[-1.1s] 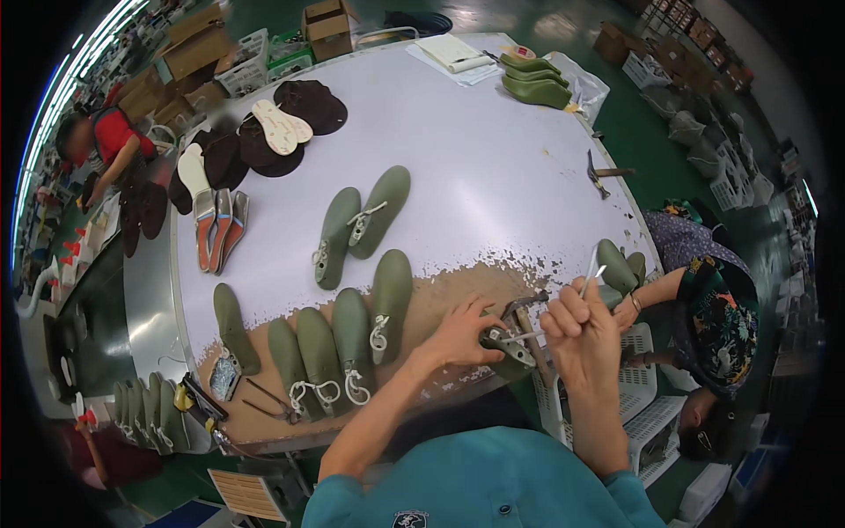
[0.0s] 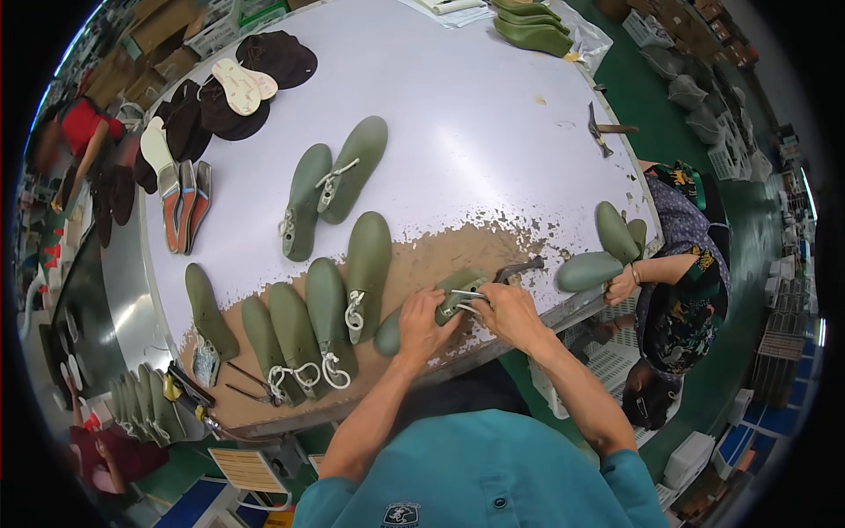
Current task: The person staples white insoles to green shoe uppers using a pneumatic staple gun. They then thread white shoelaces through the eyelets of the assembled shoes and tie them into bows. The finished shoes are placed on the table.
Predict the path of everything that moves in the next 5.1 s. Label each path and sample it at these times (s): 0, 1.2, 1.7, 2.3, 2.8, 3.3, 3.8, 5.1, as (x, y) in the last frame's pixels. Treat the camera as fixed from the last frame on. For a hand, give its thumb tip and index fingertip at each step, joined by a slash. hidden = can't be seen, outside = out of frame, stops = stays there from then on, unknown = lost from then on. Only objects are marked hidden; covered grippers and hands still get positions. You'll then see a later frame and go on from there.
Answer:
right hand: (476, 302)/(485, 302) (483, 305)/(488, 305) (483, 301)/(488, 300) (470, 302)/(479, 296) (482, 312)/(479, 307) (476, 304)/(481, 298) (472, 304)/(472, 302) (525, 320)/(529, 296)

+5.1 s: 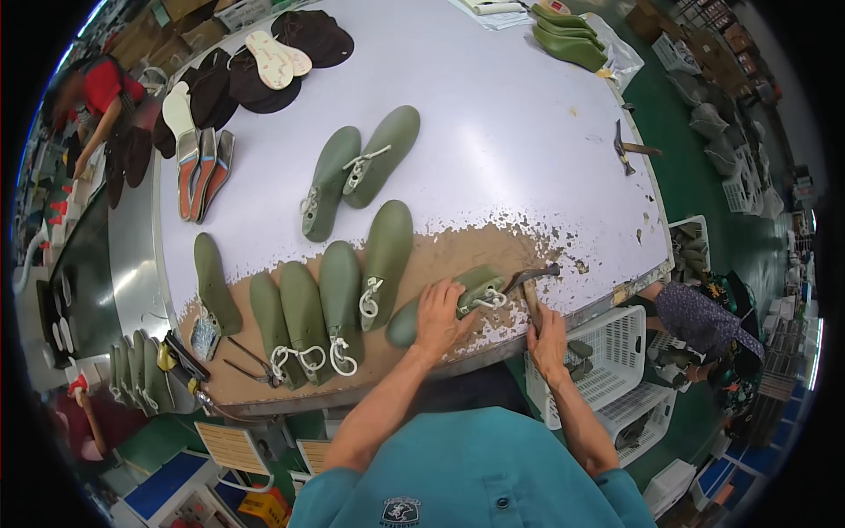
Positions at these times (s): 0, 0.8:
wooden-handled hammer: (531, 290) (574, 288)
right hand: (534, 327)/(541, 303) (561, 323)/(568, 294)

